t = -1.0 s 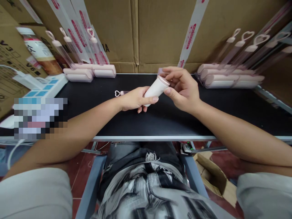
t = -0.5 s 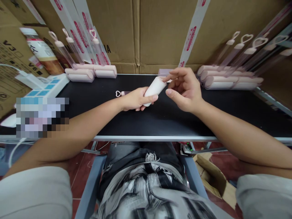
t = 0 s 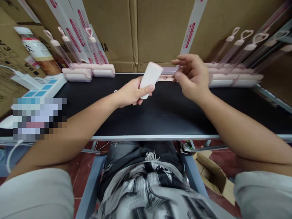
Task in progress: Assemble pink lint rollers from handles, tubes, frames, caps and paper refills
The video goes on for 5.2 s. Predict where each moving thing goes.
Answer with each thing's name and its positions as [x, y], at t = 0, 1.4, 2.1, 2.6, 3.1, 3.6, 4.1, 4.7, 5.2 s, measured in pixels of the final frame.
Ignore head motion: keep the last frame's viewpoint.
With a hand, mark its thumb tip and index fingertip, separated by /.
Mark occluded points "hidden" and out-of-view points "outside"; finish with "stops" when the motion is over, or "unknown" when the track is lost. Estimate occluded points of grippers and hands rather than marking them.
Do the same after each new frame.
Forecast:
white paper refill roll: [150, 79] [140, 72] [143, 74] [153, 87] [154, 93] [153, 94] [156, 97] [159, 95] [160, 96]
pink roller frame: [167, 78] [168, 90] [162, 96] [162, 99] [162, 99] [162, 96] [165, 100] [164, 98] [164, 98]
left hand: [163, 87]/[150, 89] [143, 58]/[146, 80] [155, 67]/[148, 80] [161, 83]/[152, 93] [166, 97]/[156, 89] [155, 103]/[156, 78] [158, 108]/[159, 82] [156, 105]/[161, 82] [157, 105]/[159, 79]
right hand: [173, 74]/[173, 60] [170, 75]/[167, 76] [165, 79]/[165, 78] [166, 79]/[164, 80] [167, 76]/[164, 83] [169, 80]/[159, 80] [171, 77]/[162, 81] [169, 79]/[164, 82] [168, 83]/[163, 84]

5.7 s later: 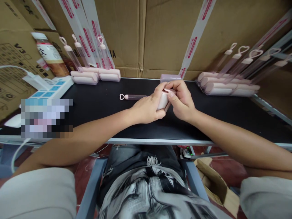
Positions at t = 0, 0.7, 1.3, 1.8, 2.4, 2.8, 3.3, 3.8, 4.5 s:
white paper refill roll: [163, 101] [135, 74] [134, 79] [144, 89] [146, 91] [147, 92] [149, 94] stops
pink roller frame: [168, 104] [145, 72] [142, 79] [152, 90] [154, 94] [154, 95] [156, 97] stops
clear handle with heart loop: [134, 97] [134, 97] [149, 96] [181, 91] [170, 98] [168, 100] [169, 101] [170, 103] [172, 101]
left hand: [161, 110]/[165, 83] [143, 67]/[143, 63] [139, 79]/[139, 68] [150, 95]/[152, 78] [154, 97]/[154, 79] [158, 101]/[153, 82] [161, 105]/[154, 85] stops
right hand: [170, 94]/[166, 91] [150, 111]/[143, 100] [155, 101]/[157, 101] [177, 86]/[180, 82] [161, 99]/[162, 94] [157, 99]/[157, 98] [158, 101]/[156, 107] [157, 101]/[157, 107] [154, 100]/[164, 100]

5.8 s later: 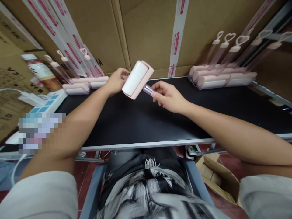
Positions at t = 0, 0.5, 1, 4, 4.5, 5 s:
white paper refill roll: [135, 78] [135, 83] [137, 84] hidden hidden hidden
clear handle with heart loop: [150, 91] [150, 93] [150, 94] [85, 69] stops
translucent purple roller cover: hidden [128, 75] [134, 79] hidden hidden hidden
pink lint roller frame with heart handle: [208, 73] [208, 73] [208, 73] [208, 73] [208, 73] [206, 63]
pink lint roller with heart handle: [212, 82] [212, 82] [212, 82] [212, 82] [212, 82] [205, 75]
right hand: [148, 93]/[152, 92] [149, 96]/[150, 97] [147, 97]/[150, 98] [215, 61]/[217, 61] [209, 63]/[209, 60] [212, 51]/[212, 46]

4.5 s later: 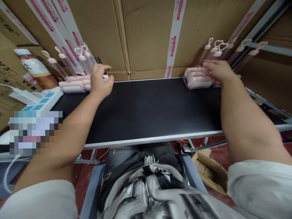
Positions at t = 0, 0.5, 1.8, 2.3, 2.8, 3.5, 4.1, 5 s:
pink lint roller frame with heart handle: [198, 75] [200, 64] [146, 94] [130, 91] [132, 97] [137, 103] stops
white paper refill roll: hidden hidden hidden [130, 89] [131, 94] [135, 98] stops
translucent purple roller cover: hidden hidden hidden [129, 86] [130, 89] [132, 89] [130, 89] [137, 91]
pink lint roller with heart handle: [200, 82] [200, 75] [152, 106] [156, 90] [157, 92] [159, 93] [159, 93] [158, 95]
translucent purple roller cover: hidden [199, 79] [155, 109] [156, 89] [156, 88] [159, 88] [159, 88] [161, 84]
left hand: [115, 75]/[110, 69] [116, 78]/[114, 71] [146, 97]/[145, 90] [125, 96]/[130, 85] [127, 93]/[129, 87] [131, 92]/[129, 87] [127, 92]/[128, 86] [160, 87]/[156, 85]
right hand: [202, 65]/[201, 63] [205, 55]/[204, 50] [147, 87]/[144, 81] [154, 97]/[152, 90] [165, 102]/[152, 101] [145, 129]/[140, 126] [155, 105]/[163, 109] [155, 110]/[159, 113]

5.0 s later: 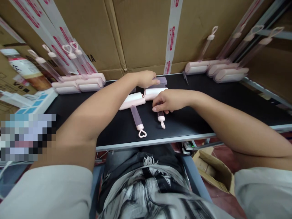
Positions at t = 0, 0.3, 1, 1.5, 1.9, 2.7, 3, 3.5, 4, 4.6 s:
pink lint roller frame with heart handle: [132, 104] [132, 104] [132, 104] [132, 104] [131, 105] [122, 92] [130, 99] [129, 100] [132, 102] [130, 108]
white paper refill roll: [133, 97] [133, 97] [133, 97] [133, 97] [131, 101] [120, 84] [125, 94] [125, 98] [128, 96] [133, 94]
translucent purple roller cover: [134, 90] [134, 90] [130, 84] [131, 79] [124, 80] stops
pink lint roller with heart handle: [156, 94] [156, 93] [158, 95] [158, 95] [158, 95] [148, 94] [151, 92] stops
translucent purple roller cover: [159, 82] [156, 83] [149, 83] [149, 78] [145, 78] [140, 78] stops
left hand: [158, 85]/[154, 83] [154, 87]/[155, 78] [126, 90]/[129, 81] [129, 85]/[131, 75] [139, 97]/[138, 90] [129, 91]/[121, 83] [132, 88]/[127, 82] [126, 85]/[129, 85] [138, 92]/[134, 89] [143, 98]/[139, 93]
right hand: [152, 111]/[157, 113] [153, 112]/[154, 113] [153, 82]/[153, 78] [152, 77]/[151, 72] [146, 82]/[144, 74] [138, 95]/[134, 83] [138, 106]/[136, 100] [136, 106]/[133, 101] [135, 98]/[137, 93] [134, 99]/[134, 90]

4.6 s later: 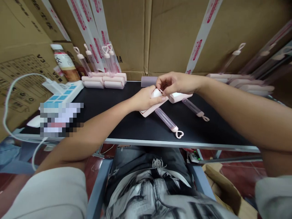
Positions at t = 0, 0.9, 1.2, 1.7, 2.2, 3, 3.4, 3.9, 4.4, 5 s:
white paper refill roll: [155, 95] [146, 97] [138, 87] [142, 87] [147, 84] [149, 85] [150, 92] [152, 92] [155, 92] [156, 89]
left hand: [168, 99]/[161, 95] [159, 88]/[151, 91] [144, 74]/[140, 79] [139, 73]/[138, 76] [146, 72]/[141, 76] [152, 78]/[137, 76] [152, 98]/[142, 92] [144, 103]/[149, 92] [142, 101]/[149, 94] [145, 102]/[148, 91]
right hand: [160, 99]/[160, 91] [157, 95]/[158, 91] [159, 98]/[157, 97] [154, 98]/[149, 92] [152, 89]/[149, 88] [158, 85]/[155, 81] [160, 90]/[157, 84] [161, 91]/[162, 86] [162, 87]/[165, 84] [165, 86]/[167, 82]

